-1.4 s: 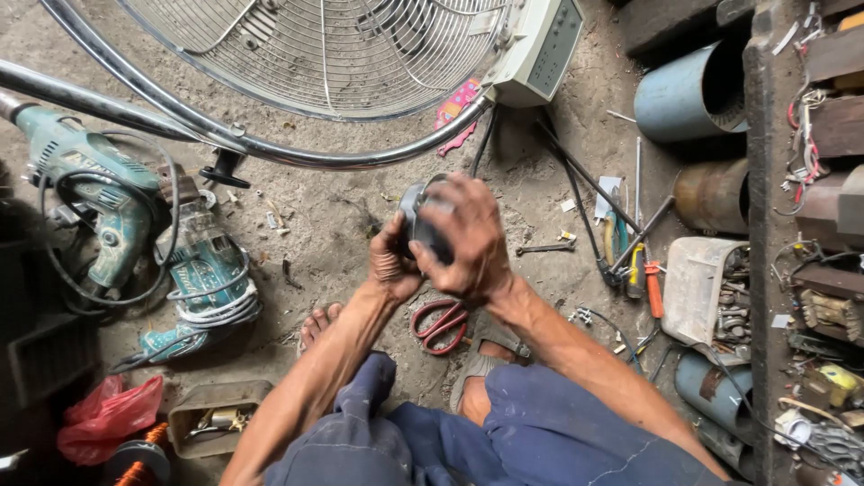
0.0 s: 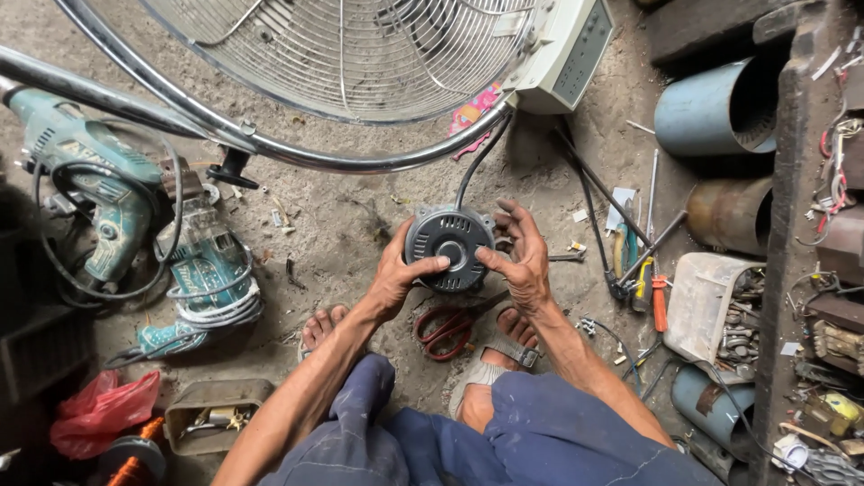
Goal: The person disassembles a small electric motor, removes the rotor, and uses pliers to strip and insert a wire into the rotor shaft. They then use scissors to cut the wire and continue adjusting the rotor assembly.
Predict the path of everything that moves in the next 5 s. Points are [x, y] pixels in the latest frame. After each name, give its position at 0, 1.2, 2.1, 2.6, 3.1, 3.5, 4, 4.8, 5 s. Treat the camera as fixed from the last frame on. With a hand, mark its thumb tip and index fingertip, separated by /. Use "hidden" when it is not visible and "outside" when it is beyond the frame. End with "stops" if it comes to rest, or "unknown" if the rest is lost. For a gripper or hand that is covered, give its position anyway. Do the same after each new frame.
dark vented motor end cover: [451, 251] [466, 239] [459, 222] [455, 216] [463, 204] [462, 210] [454, 217] [453, 212] [456, 221]
left hand: [452, 264]/[431, 215] [476, 242]/[435, 193] [464, 222]/[427, 184] [464, 214]/[424, 181] [468, 210]/[440, 180] [456, 225]/[425, 179] [449, 225]/[427, 194] stops
right hand: [472, 249]/[500, 199] [468, 236]/[493, 191] [465, 218]/[477, 202] [464, 222]/[482, 201] [465, 216]/[489, 181] [465, 229]/[503, 181] [458, 229]/[485, 193] [448, 215]/[476, 174] [449, 231]/[490, 189]

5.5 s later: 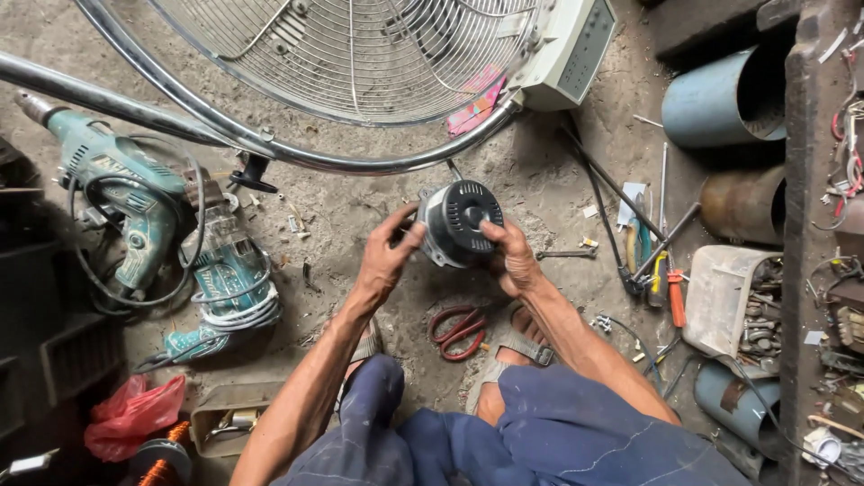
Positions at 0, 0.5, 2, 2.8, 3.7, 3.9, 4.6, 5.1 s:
dark vented motor end cover: [468, 219] [449, 232] [413, 216] [414, 216] [427, 218] [428, 218] [436, 215] [438, 211]
motor housing half with stator windings: [435, 227] [417, 230] hidden hidden hidden hidden hidden hidden
left hand: [428, 222]/[420, 205] [449, 251]/[424, 198] [415, 253]/[411, 179] [422, 258]/[410, 182] [437, 257]/[417, 182] [439, 256]/[418, 180] [446, 256]/[427, 179] [449, 247]/[426, 174]
right hand: [482, 219]/[476, 205] [445, 264]/[465, 196] [442, 201]/[446, 199] [449, 200]/[458, 196] [456, 197]/[445, 199] [457, 195]/[453, 191] [455, 200]/[454, 194] [460, 189]/[466, 188]

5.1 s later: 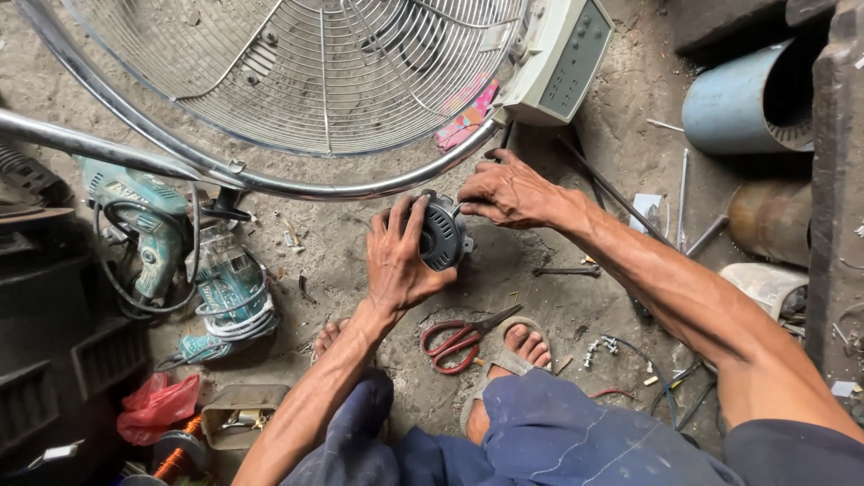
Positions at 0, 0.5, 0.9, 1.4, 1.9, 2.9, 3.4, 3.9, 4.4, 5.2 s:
dark vented motor end cover: [437, 235] [445, 231] [447, 231] [454, 225] [459, 220] [456, 214] [460, 213] [460, 232] [444, 241] [454, 243]
motor housing half with stator windings: hidden hidden hidden hidden [487, 230] [493, 250] [509, 260] [533, 250] [538, 199] [542, 202]
left hand: [449, 271]/[426, 196] [455, 271]/[435, 192] [457, 269]/[436, 192] [467, 265]/[445, 183] [481, 251]/[450, 181] [481, 216]/[461, 176] [485, 218]/[461, 176] [484, 236]/[457, 192] [452, 205]/[452, 217] [419, 224]/[430, 241]
right hand: [464, 210]/[473, 207] [481, 199]/[470, 185] [478, 202]/[475, 200] [509, 185]/[504, 171] [485, 263]/[487, 192] [534, 225]/[497, 216] [541, 213]/[500, 224] [542, 204]/[525, 220] [555, 155]/[563, 171] [464, 266]/[463, 242]

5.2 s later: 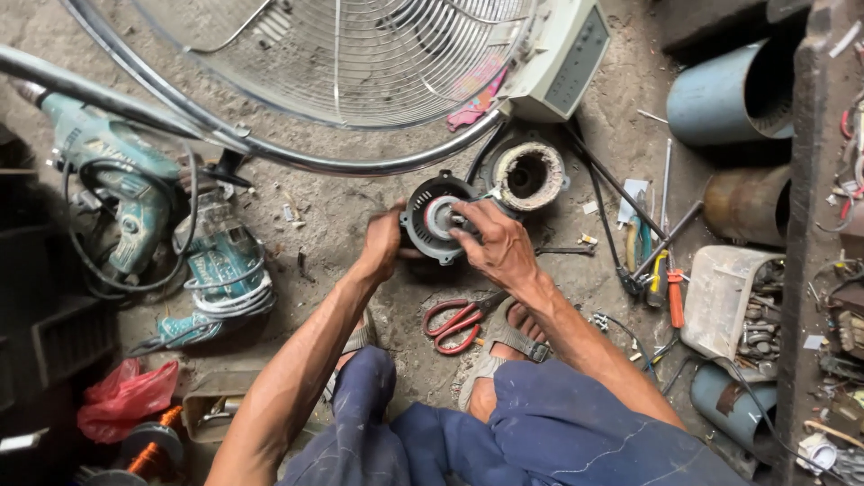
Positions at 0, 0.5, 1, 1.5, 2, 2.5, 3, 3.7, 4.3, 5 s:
T-handle socket wrench: [626, 198] [626, 198] [626, 198] [626, 198] [626, 198] [614, 179] [660, 241] [529, 273] [545, 278] [518, 277]
left hand: [406, 196]/[415, 215] [426, 231]/[413, 190] [443, 233]/[441, 196] [447, 242]/[444, 195] [451, 245]/[440, 204] [446, 241]/[440, 198] [446, 235]/[440, 191] [465, 236]/[440, 196] [462, 242]/[444, 199] [453, 254]/[441, 212]
right hand: [454, 233]/[453, 209] [443, 230]/[447, 204] [441, 228]/[449, 210] [470, 236]/[480, 226] [507, 255]/[510, 249] [637, 183]/[637, 182] [663, 235]/[694, 209] [551, 292]/[543, 288] [543, 310]/[550, 303] [540, 291]/[548, 308]

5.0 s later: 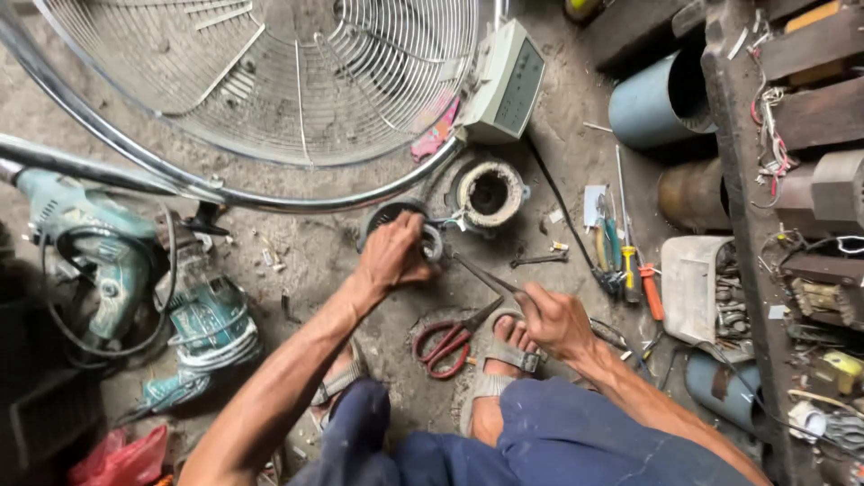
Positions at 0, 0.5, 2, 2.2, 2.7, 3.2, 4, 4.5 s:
motor rotor with shaft and red band: [423, 242] [382, 261] [431, 293] [431, 294] [431, 295] [428, 295] [432, 285] [467, 253]
T-handle socket wrench: [497, 282] [568, 269] [552, 263] stops
left hand: [433, 270]/[417, 231] [378, 250]/[393, 263] [416, 253]/[446, 292] [416, 252]/[446, 290] [417, 254]/[449, 292] [412, 251]/[439, 287] [410, 252]/[442, 277] [437, 253]/[467, 230]
right hand: [520, 294]/[530, 310] [576, 295]/[572, 291] [432, 313]/[438, 281] [432, 313]/[440, 283] [433, 313]/[436, 285] [434, 317]/[435, 290] [447, 298]/[449, 275] [481, 265]/[481, 242]

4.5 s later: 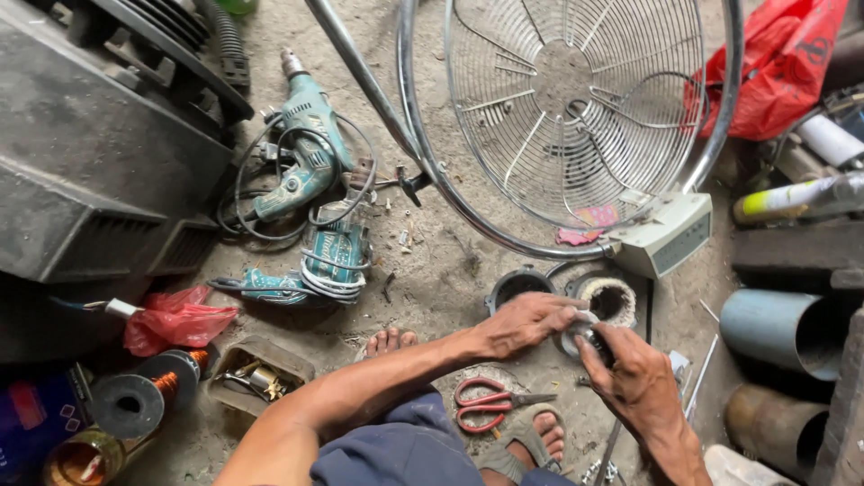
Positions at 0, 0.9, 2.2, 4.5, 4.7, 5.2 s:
motor rotor with shaft and red band: [581, 332] [544, 309] [538, 321] outside outside outside
left hand: [568, 315]/[587, 317] [543, 327]/[546, 301] [541, 363]/[550, 297] outside outside outside
right hand: [585, 349]/[594, 331] [564, 368]/[577, 346] [535, 337]/[555, 320] outside outside outside

